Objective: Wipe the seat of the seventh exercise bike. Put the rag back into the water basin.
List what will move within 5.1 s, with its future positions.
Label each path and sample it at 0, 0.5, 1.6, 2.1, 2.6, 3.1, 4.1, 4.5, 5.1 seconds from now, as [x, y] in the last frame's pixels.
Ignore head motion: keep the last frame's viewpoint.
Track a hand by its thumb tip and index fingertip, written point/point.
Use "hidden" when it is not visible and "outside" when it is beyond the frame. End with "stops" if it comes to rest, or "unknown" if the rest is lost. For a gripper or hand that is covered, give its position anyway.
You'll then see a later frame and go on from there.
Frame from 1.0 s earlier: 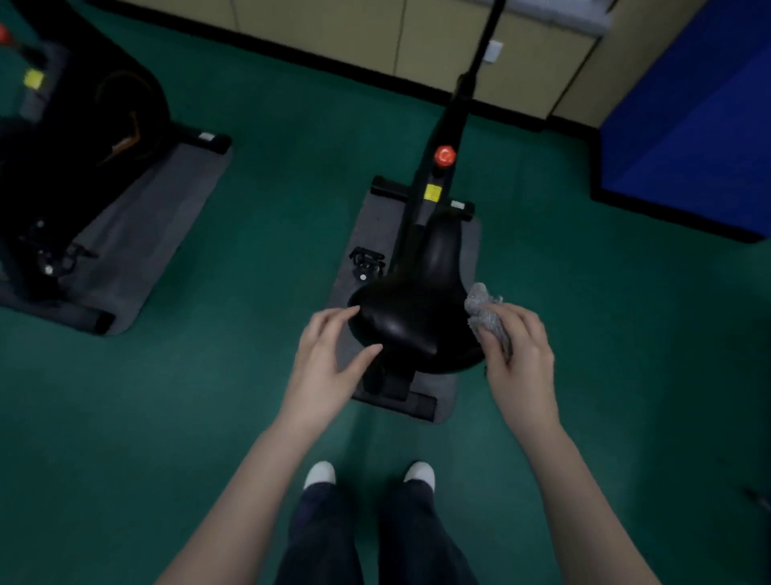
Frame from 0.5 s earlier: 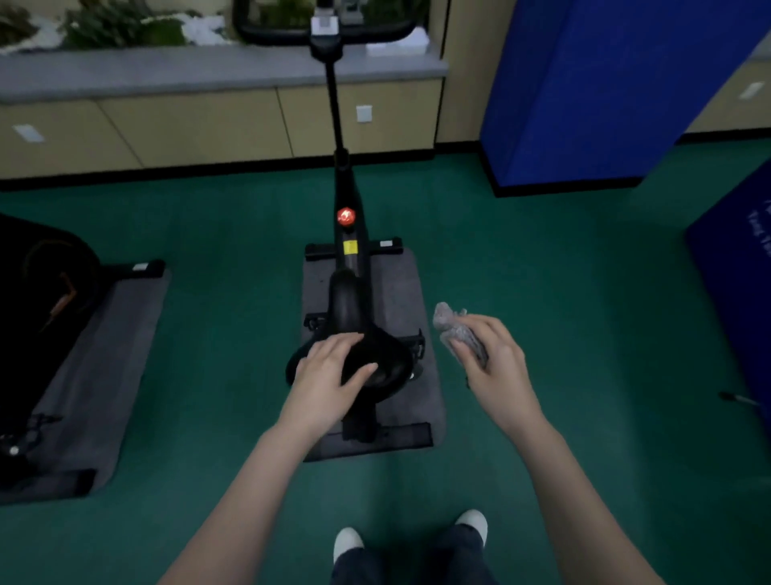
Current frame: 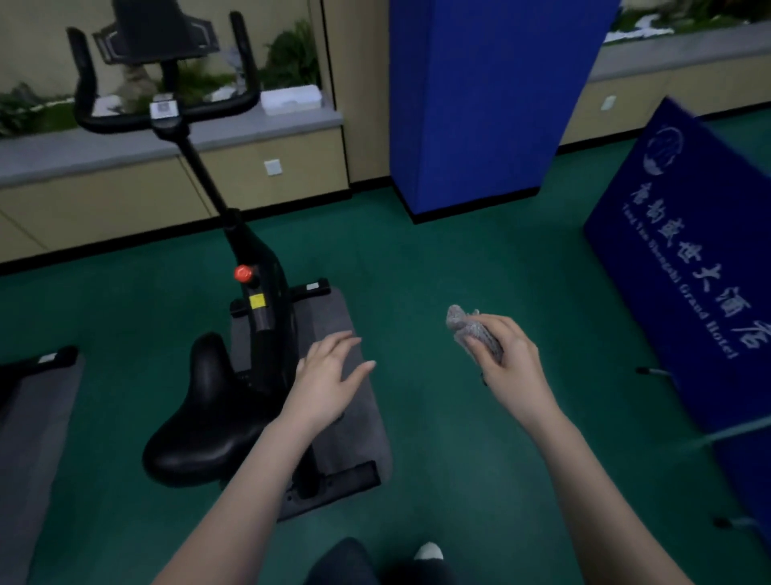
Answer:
gray rag: [472, 332] [515, 247] [477, 93] [445, 76] [384, 50] [348, 55] [308, 28] [289, 26] [274, 17]
left hand: [371, 357]/[361, 332] [415, 281]/[402, 265] [420, 139]/[404, 135] [406, 112]/[388, 108] [353, 76]/[339, 74] [328, 78]/[315, 80] [289, 43]/[280, 43] [271, 39]/[263, 39] [260, 26]/[251, 30]
right hand: [467, 340]/[458, 324] [511, 253]/[503, 241] [475, 94]/[467, 89] [444, 76]/[437, 73] [382, 50]/[378, 49] [346, 53]/[342, 54] [306, 27]/[304, 26] [287, 25]/[286, 25] [272, 15]/[270, 15]

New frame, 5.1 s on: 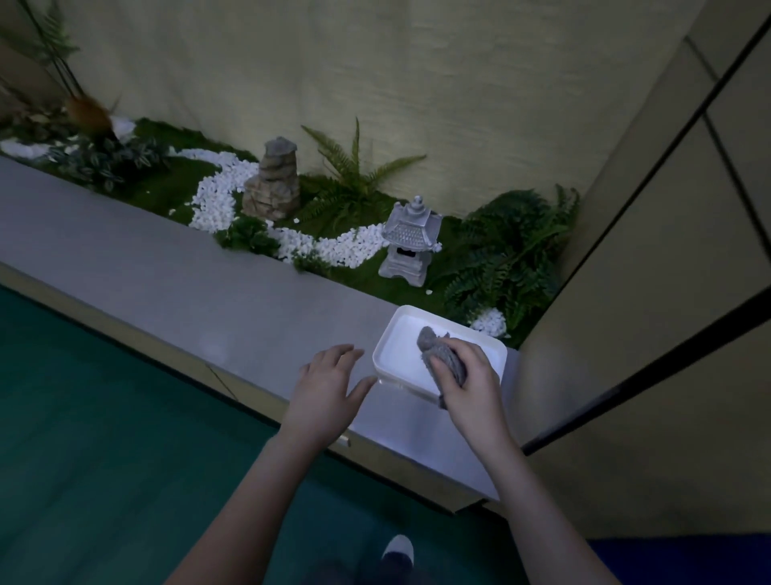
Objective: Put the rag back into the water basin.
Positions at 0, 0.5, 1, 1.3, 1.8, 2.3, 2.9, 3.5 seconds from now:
gray rag: [440, 358] [465, 307] [444, 265] [443, 268] [452, 272] [461, 299] [442, 341] [432, 356]
left hand: [377, 375]/[360, 348] [439, 303]/[434, 297] [441, 246]/[447, 270] [429, 257]/[443, 263] [439, 248]/[455, 250] [437, 282]/[440, 295] [429, 323]/[429, 325] [425, 361]/[423, 340]
right hand: [434, 357]/[437, 340] [456, 303]/[462, 287] [434, 265]/[440, 246] [460, 258]/[463, 240] [479, 262]/[452, 270] [481, 292]/[484, 283] [460, 338]/[460, 331] [436, 366]/[442, 354]

